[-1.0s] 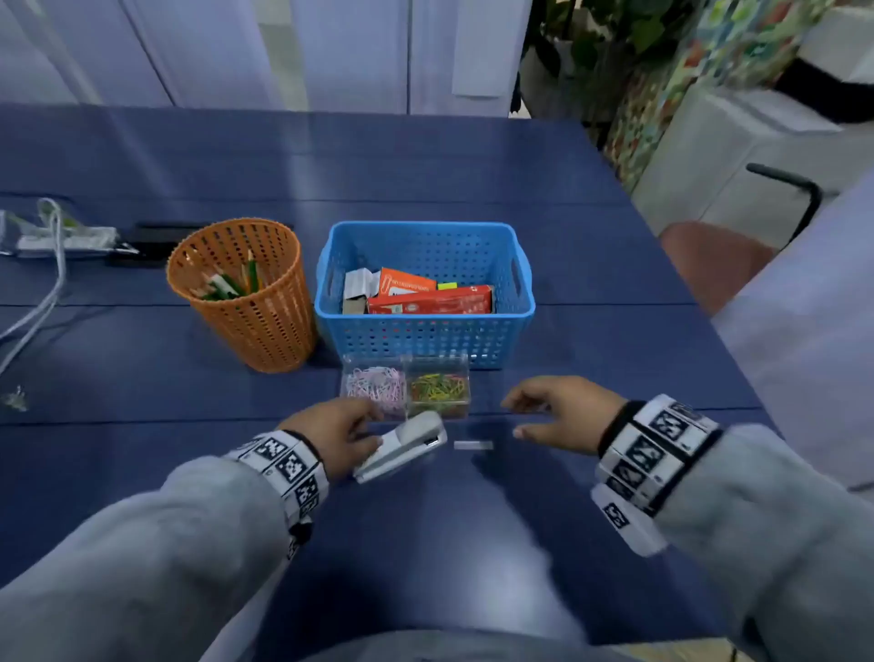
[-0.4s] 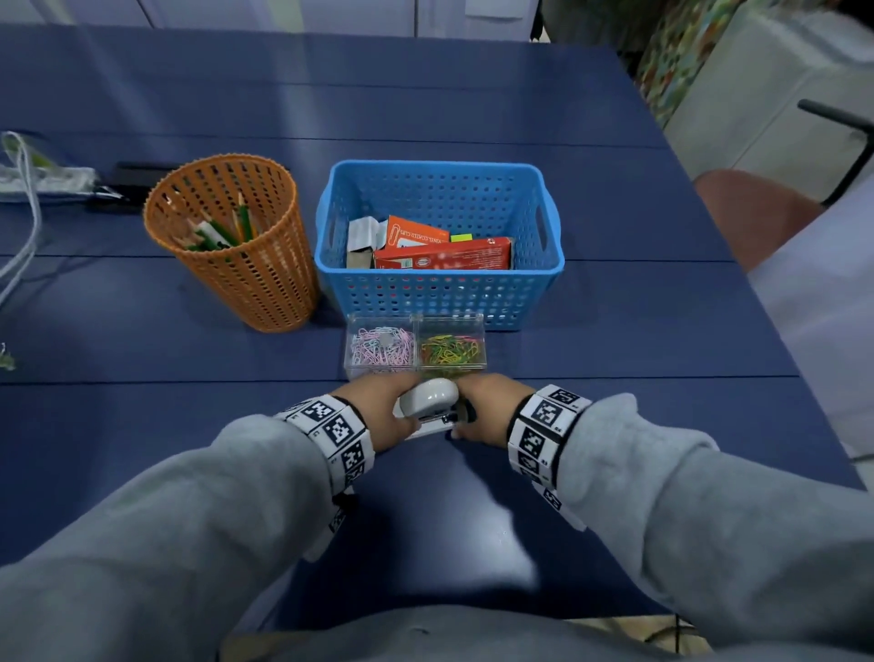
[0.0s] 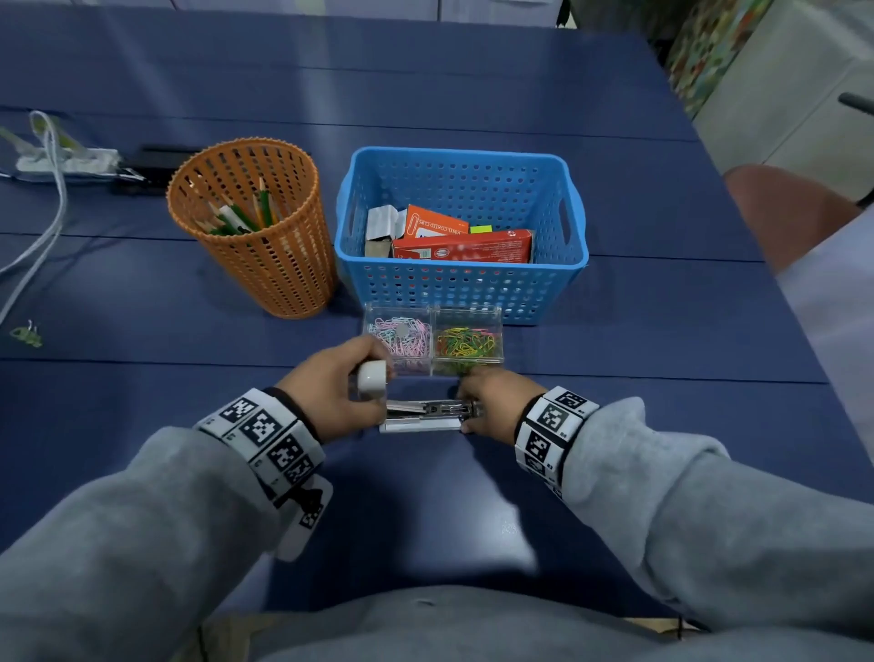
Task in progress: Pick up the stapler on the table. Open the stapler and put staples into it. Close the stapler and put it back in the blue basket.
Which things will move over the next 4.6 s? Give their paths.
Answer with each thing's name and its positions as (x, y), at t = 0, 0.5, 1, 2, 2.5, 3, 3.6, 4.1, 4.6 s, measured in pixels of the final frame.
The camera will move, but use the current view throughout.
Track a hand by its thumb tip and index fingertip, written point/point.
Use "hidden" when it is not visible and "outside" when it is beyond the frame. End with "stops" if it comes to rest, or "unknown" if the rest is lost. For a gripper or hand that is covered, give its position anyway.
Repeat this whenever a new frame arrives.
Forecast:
white stapler: (414, 410) (403, 413) (419, 416) (424, 414) (417, 414) (411, 414) (409, 409) (444, 398) (453, 408)
left hand: (386, 408)/(391, 375) (309, 426)/(300, 405) (379, 432)/(384, 405) (389, 429)/(399, 403) (388, 428)/(398, 403) (359, 436)/(365, 406) (341, 400)/(341, 373) (434, 409)/(443, 372) (435, 434)/(438, 393)
right hand: (461, 427)/(458, 397) (459, 426)/(456, 395) (476, 429)/(467, 392) (480, 409)/(478, 396) (450, 411)/(450, 394) (452, 413)/(451, 395) (462, 414)/(465, 398) (464, 418)/(473, 398) (461, 435)/(470, 397)

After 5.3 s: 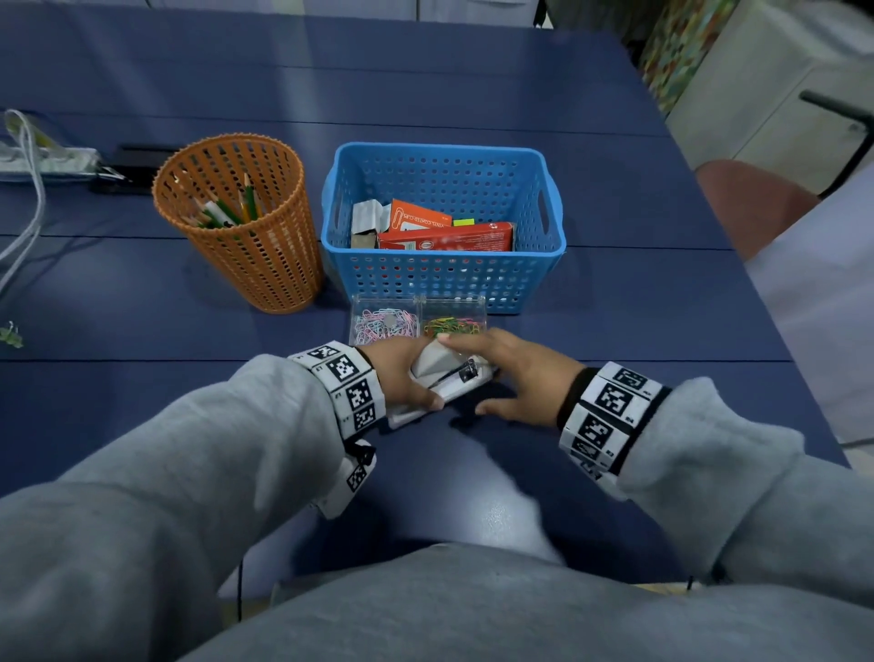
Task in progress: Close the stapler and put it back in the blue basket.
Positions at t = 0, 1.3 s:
white stapler: (442, 379) (459, 311)
left hand: (444, 406)/(445, 364) (453, 356)/(457, 283)
right hand: (474, 411)/(442, 331) (501, 347)/(477, 274)

